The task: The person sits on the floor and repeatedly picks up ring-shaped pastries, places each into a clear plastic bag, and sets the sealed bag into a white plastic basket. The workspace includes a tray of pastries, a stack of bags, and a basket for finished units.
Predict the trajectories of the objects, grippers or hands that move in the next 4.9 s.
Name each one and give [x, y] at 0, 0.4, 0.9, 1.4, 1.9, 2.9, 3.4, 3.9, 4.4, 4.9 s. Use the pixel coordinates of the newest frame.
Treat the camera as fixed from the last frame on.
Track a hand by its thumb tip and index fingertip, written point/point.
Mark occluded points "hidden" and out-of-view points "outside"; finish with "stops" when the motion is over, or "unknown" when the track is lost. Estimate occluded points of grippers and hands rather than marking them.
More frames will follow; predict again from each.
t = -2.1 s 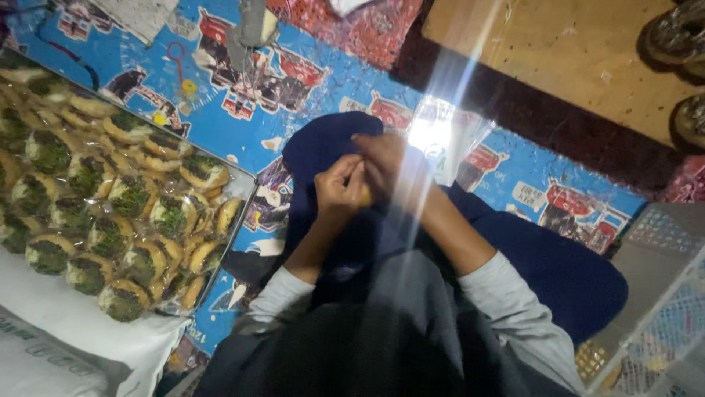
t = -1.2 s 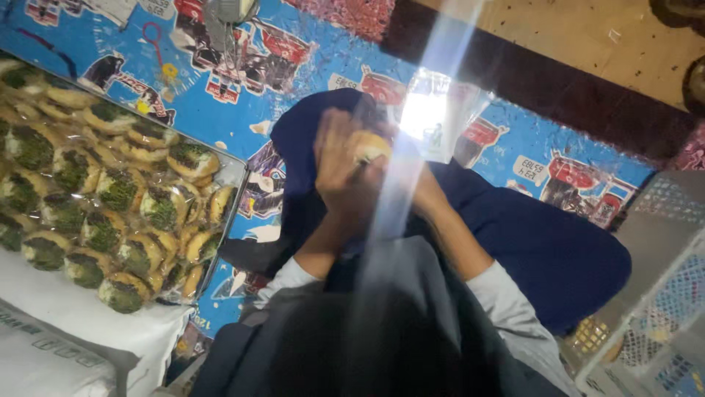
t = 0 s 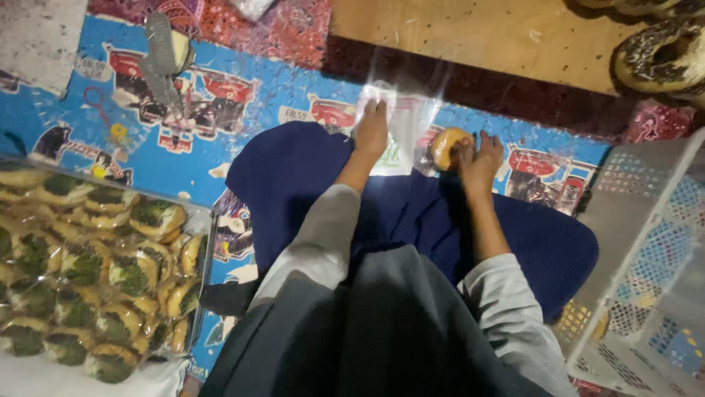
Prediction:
ring pastry with sprinkles: hidden hidden hidden hidden outside [444, 64] [316, 200] [314, 204] [314, 207] [320, 188]
clear plastic bag with green logo: [391, 135] [397, 113] [439, 80] [474, 67] [466, 24] [440, 77] hidden hidden hidden hidden
left hand: [380, 121]/[382, 108] [405, 115]/[390, 90] [447, 130]/[443, 123] [447, 82]/[465, 56] outside [452, 127]/[438, 103] [294, 175]/[305, 168] [293, 188]/[296, 177] [263, 183]/[276, 170] [285, 193]/[286, 199]
right hand: [466, 138]/[479, 129] [416, 113]/[416, 108] [450, 115]/[470, 72] [461, 106]/[474, 58] [584, 28]/outside [437, 96]/[483, 53] [342, 185]/[350, 182] [318, 165]/[311, 147] [344, 178]/[333, 165] [358, 176]/[359, 174]

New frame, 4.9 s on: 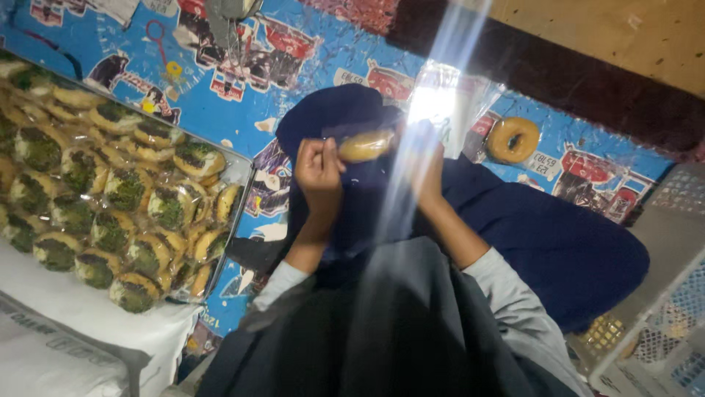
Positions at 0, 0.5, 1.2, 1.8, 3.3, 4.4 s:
ring pastry with sprinkles: [366, 146] [499, 132] [518, 138] stops
ring pastry with sprinkles: hidden hidden hidden hidden outside [373, 143]
clear plastic bag with green logo: hidden [448, 111] [459, 102] [470, 33] [460, 9] hidden
left hand: [333, 143]/[333, 150] [442, 110]/[441, 91] [449, 88]/[442, 54] [451, 13]/outside [472, 95]/[464, 69] [358, 156]/[361, 143]
right hand: [408, 141]/[408, 139] [518, 122]/[516, 120] [476, 101]/[481, 91] [455, 72]/[465, 30] [462, 31]/outside [395, 161]/[398, 128]

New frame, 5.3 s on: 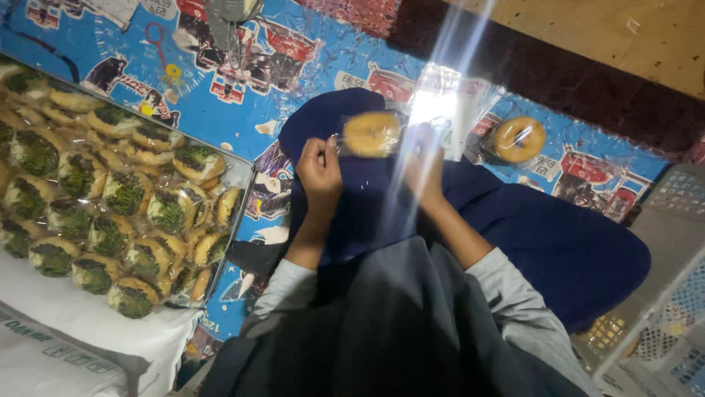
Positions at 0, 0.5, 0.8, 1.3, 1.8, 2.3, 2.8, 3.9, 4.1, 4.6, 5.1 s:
ring pastry with sprinkles: [518, 139] [518, 139] [516, 135] [513, 129] [509, 121] hidden hidden hidden hidden hidden hidden
ring pastry with sprinkles: [371, 133] [441, 141] [519, 137] [499, 145] [467, 122] outside [656, 299] stops
clear plastic bag with green logo: hidden hidden hidden hidden hidden [450, 112] [445, 112] [493, 75] [492, 32] outside outside
left hand: [337, 139]/[334, 155] [417, 149]/[416, 147] [503, 124]/[495, 122] [501, 138]/[496, 131] [468, 113]/[480, 102] [498, 133]/[490, 122] [435, 91]/[438, 91] [483, 87]/[486, 79] [458, 47]/[452, 9] outside outside
right hand: [411, 143]/[411, 144] [458, 135]/[459, 140] [538, 126]/[551, 129] [544, 134]/[526, 150] [547, 127]/[556, 117] outside [691, 308]/[693, 305] [484, 94]/[493, 59] [473, 62]/[506, 7] outside [471, 24]/outside

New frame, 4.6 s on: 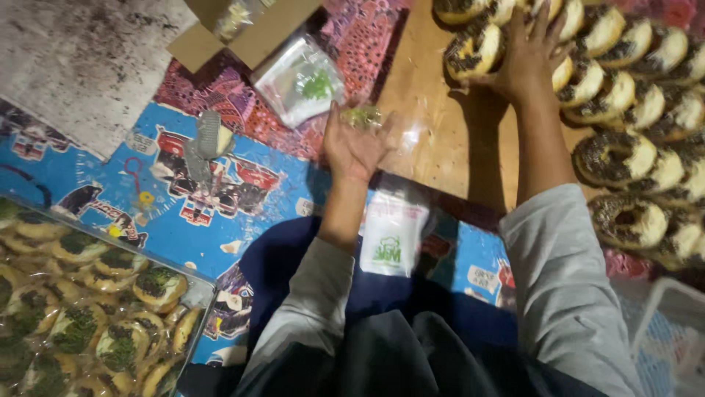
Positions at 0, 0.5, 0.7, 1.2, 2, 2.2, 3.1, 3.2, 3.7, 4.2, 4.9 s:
ring pastry with sprinkles: [474, 53] [405, 164] [397, 170] [413, 178] [316, 298] [329, 283] [340, 269] [339, 261] [358, 265] [456, 246] [453, 244]
clear plastic bag with green logo: [372, 127] [368, 131] [393, 153] [408, 184] hidden hidden hidden hidden hidden hidden hidden
left hand: [334, 107]/[350, 102] [328, 124]/[353, 113] [347, 141]/[382, 113] [428, 225]/[427, 213] [307, 265]/[311, 257] [318, 272]/[320, 265] [307, 261]/[310, 263] [304, 265]/[307, 268] [334, 285]/[334, 287] [399, 224]/[400, 210] [388, 210]/[380, 187]
right hand: [469, 88]/[516, 17] [400, 190]/[437, 145] [391, 195]/[433, 148] [418, 200]/[443, 169] [320, 287]/[308, 272] [345, 244]/[337, 227] [376, 247]/[365, 249] [382, 247]/[374, 249] [370, 266]/[380, 249] [490, 241]/[486, 233] [424, 224]/[425, 214]

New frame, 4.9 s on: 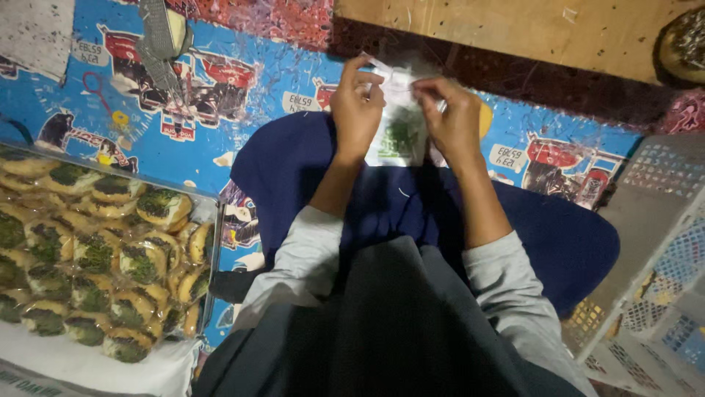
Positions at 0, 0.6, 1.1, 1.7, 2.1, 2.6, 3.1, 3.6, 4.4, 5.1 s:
ring pastry with sprinkles: hidden hidden hidden [388, 40] [415, 38] [326, 168] [298, 226] [312, 177] [331, 184] [553, 139]
clear plastic bag with green logo: [397, 121] [387, 73] [356, 4] [367, 22] [412, 45] hidden hidden hidden hidden hidden
left hand: [380, 86]/[366, 56] [375, 63]/[365, 32] outside [299, 20]/outside [430, 101]/[380, 80] [321, 168]/[325, 158] [298, 167]/[302, 159] [313, 190]/[303, 177] [307, 198]/[309, 206] [465, 105]/[465, 102]
right hand: [422, 95]/[423, 81] [388, 113]/[387, 72] unknown

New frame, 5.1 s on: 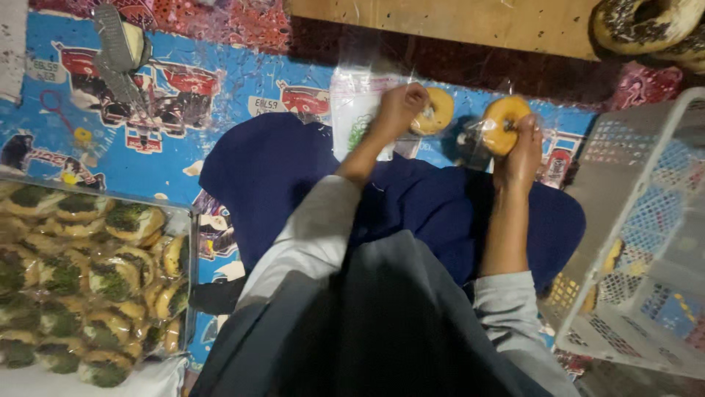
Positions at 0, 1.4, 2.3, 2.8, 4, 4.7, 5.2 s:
ring pastry with sprinkles: [433, 111] [444, 103] [419, 106] [419, 106] [419, 106] hidden hidden
ring pastry with sprinkles: [506, 124] [425, 107] [439, 112] [422, 122] stops
ring pastry with sprinkles: hidden hidden hidden hidden outside outside [292, 118]
clear plastic bag with green logo: hidden hidden [364, 114] [361, 115] outside outside hidden
left hand: [425, 100]/[424, 97] [410, 90]/[419, 85] [361, 101]/[368, 91] [348, 82]/[325, 45] outside [374, 35]/outside [330, 146]/[316, 120]
right hand: [530, 117]/[519, 109] [462, 116]/[459, 114] [455, 104]/[474, 93] [381, 93]/[380, 79] outside [376, 32]/outside [341, 113]/[337, 91]

